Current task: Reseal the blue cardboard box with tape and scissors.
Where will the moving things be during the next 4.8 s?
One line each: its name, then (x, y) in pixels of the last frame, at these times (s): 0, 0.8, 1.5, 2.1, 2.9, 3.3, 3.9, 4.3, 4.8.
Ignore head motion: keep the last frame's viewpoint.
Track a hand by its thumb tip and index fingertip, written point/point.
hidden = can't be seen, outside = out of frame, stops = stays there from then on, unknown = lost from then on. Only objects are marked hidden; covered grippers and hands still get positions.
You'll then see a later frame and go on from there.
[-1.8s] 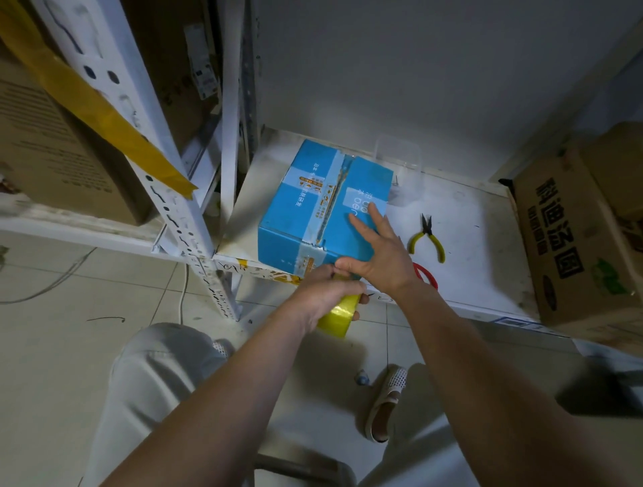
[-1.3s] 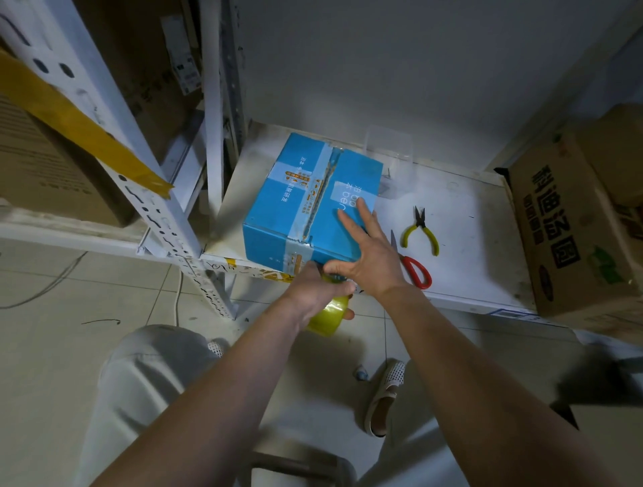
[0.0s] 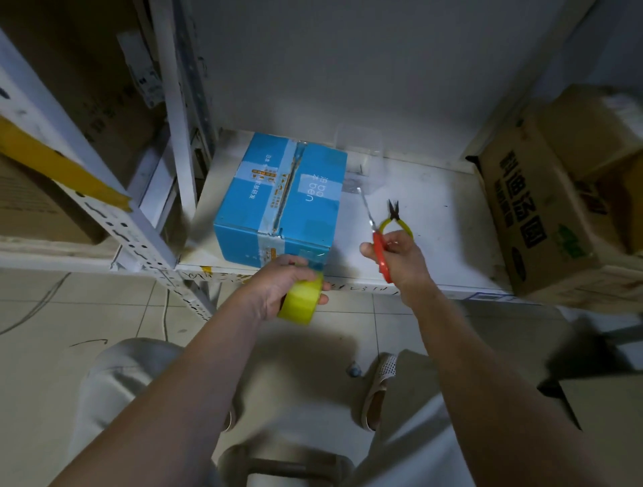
blue cardboard box: (281, 201) (281, 201) (281, 201) (281, 201) (282, 203) (284, 202) (285, 198) (299, 200) (299, 204)
yellowish packing tape roll: (301, 298) (296, 303) (301, 306) (291, 308) (252, 292) (232, 285) (259, 289) (277, 293) (277, 314)
red-handled scissors: (377, 241) (348, 233) (353, 279) (345, 280) (353, 256) (340, 270) stops
left hand: (319, 278)/(312, 264) (314, 276)/(314, 275) (320, 266)/(314, 267) (312, 273)/(305, 272) (290, 279)/(288, 284) (293, 279)/(292, 283) (308, 276)/(308, 281) (288, 275)/(287, 273) (282, 273)/(285, 277)
right hand: (358, 244)/(373, 244) (329, 240)/(351, 236) (340, 283)/(358, 288) (334, 287)/(350, 282) (364, 254)/(371, 249) (307, 252)/(329, 217) (338, 245)/(336, 208) (367, 240)/(359, 204) (276, 288)/(273, 271)

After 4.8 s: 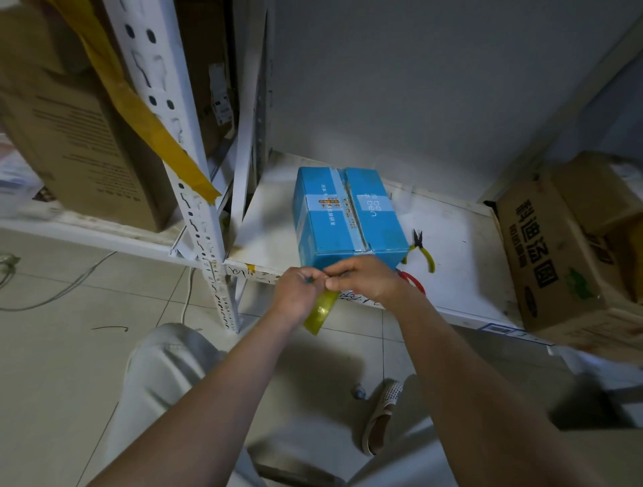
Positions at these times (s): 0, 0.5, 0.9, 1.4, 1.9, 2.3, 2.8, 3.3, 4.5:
blue cardboard box: (348, 221) (348, 221) (348, 221) (348, 221) (347, 220) (347, 220) (336, 216) (323, 214) (320, 213)
yellowish packing tape roll: (320, 309) (307, 293) (302, 261) (288, 262) (287, 258) (287, 258) (284, 268) (298, 275) (332, 301)
left hand: (329, 275)/(331, 278) (318, 263)/(283, 261) (315, 256)/(309, 255) (316, 229)/(290, 236) (315, 234)/(288, 232) (314, 236)/(287, 232) (314, 241)/(286, 244) (321, 255)/(295, 239) (355, 279)/(349, 277)
right hand: (323, 286)/(319, 273) (315, 252)/(319, 254) (322, 228)/(326, 231) (337, 223)/(348, 230) (335, 230)/(344, 233) (335, 231)/(345, 233) (341, 233)/(369, 224) (340, 220)/(360, 221) (339, 259)/(355, 217)

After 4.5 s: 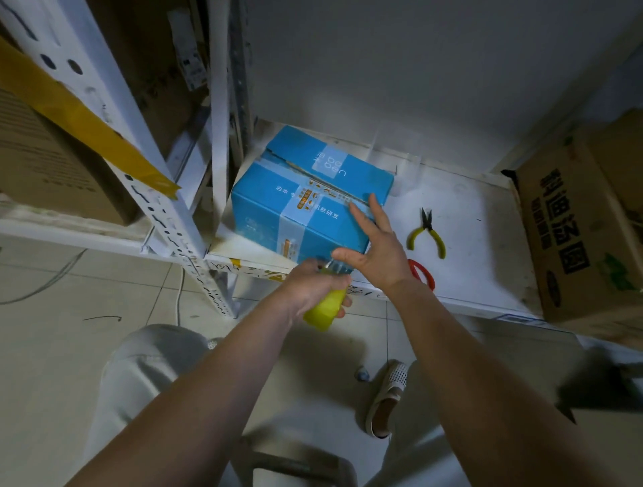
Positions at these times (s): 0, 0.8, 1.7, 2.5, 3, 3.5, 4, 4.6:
blue cardboard box: (310, 199) (314, 206) (314, 206) (314, 206) (314, 206) (316, 208) (314, 205) (326, 207)
yellowish packing tape roll: (327, 305) (338, 295) (328, 308) (328, 310) (305, 329) hidden hidden (298, 278)
red-handled scissors: (419, 272) (401, 264) (422, 308) (389, 295) (401, 324) (391, 261) (400, 284) (400, 284)
left hand: (352, 279)/(347, 275) (361, 285)/(346, 262) (353, 281)/(347, 277) (348, 274)/(342, 274) (323, 300)/(322, 301) (319, 274)/(316, 279) (315, 277)/(312, 285) (298, 263)/(298, 265)
right hand: (334, 253)/(353, 202) (403, 273)/(417, 267) (402, 310)/(406, 312) (369, 292)/(379, 296) (386, 336)/(397, 326) (392, 257)/(403, 252) (331, 256)/(370, 230) (390, 257)/(390, 219)

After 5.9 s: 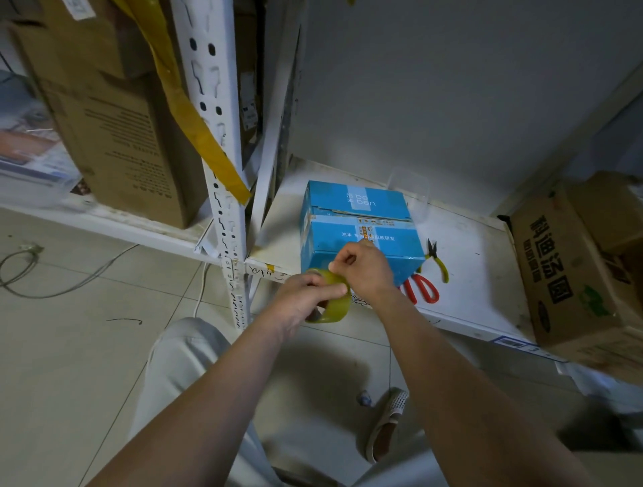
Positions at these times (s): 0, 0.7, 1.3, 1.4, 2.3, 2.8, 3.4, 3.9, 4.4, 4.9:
yellowish packing tape roll: (329, 297) (323, 305) (331, 300) (331, 300) (333, 302) (330, 311) (329, 308) (318, 292) stops
red-handled scissors: (418, 285) (418, 285) (418, 285) (418, 285) (418, 285) (418, 285) (418, 285) (418, 285) (416, 278) (444, 256)
left hand: (351, 288)/(331, 289) (333, 271)/(338, 282) (336, 273)/(336, 273) (337, 272)/(337, 274) (337, 272)/(334, 273) (337, 283)/(313, 275) (335, 282)/(331, 275) (326, 270)/(324, 263) (328, 263)/(319, 261) (326, 274)/(319, 262)
right hand: (330, 260)/(335, 260) (337, 232)/(340, 237) (326, 229)/(335, 231) (325, 229)/(335, 230) (325, 228)/(336, 228) (308, 236)/(332, 215) (317, 243)/(333, 217) (337, 234)/(349, 213) (404, 295)/(424, 284) (418, 268)/(443, 269)

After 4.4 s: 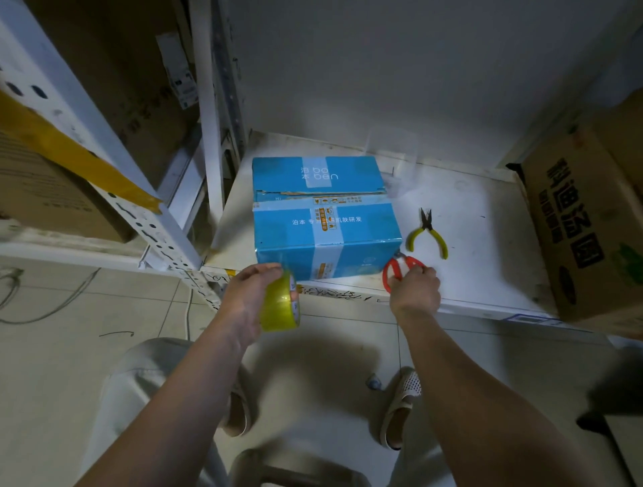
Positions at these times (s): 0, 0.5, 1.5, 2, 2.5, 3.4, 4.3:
yellowish packing tape roll: (280, 301) (275, 306) (267, 319) (263, 321) (259, 324) (259, 360) (416, 264)
red-handled scissors: (400, 266) (421, 244) (279, 225) (336, 278) (309, 267) (336, 284) (470, 271)
left hand: (285, 266)/(278, 262) (283, 280)/(273, 267) (286, 288)/(278, 282) (278, 274)/(277, 278) (280, 279)/(275, 283) (284, 311)/(282, 309) (436, 278)/(438, 260)
right hand: (394, 282)/(417, 266) (400, 255)/(432, 252) (270, 246)/(288, 219) (329, 289)/(346, 282) (304, 279)/(326, 270) (327, 305)/(331, 267) (459, 271)/(483, 284)

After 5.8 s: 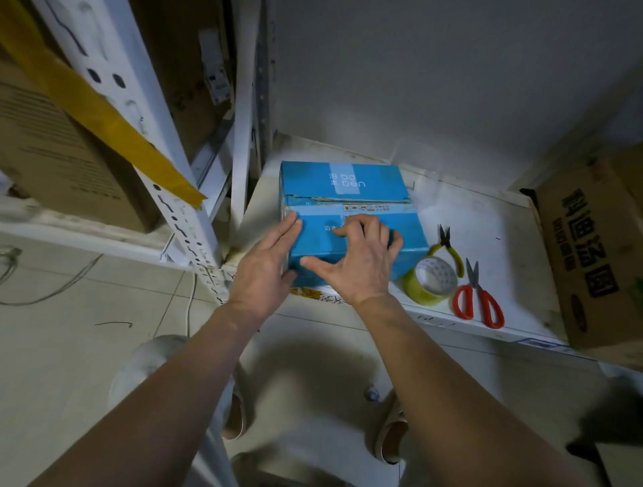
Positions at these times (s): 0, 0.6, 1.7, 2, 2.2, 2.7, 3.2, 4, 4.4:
blue cardboard box: (350, 219) (350, 220) (341, 237) (331, 208) (327, 213) (342, 194) (342, 153) (347, 144) (347, 144)
left hand: (295, 274)/(297, 219) (294, 270)/(299, 218) (298, 206)/(264, 178) (294, 220)/(269, 203) (281, 201)/(262, 183) (347, 214)/(315, 186) (316, 180)/(309, 144) (318, 175)/(300, 133) (448, 309)/(425, 247)
right hand: (304, 254)/(339, 231) (329, 268)/(341, 235) (410, 191)/(414, 192) (380, 218)/(391, 223) (364, 220)/(387, 231) (400, 201)/(409, 205) (416, 189)/(420, 184) (449, 196)/(447, 186) (467, 296)/(482, 300)

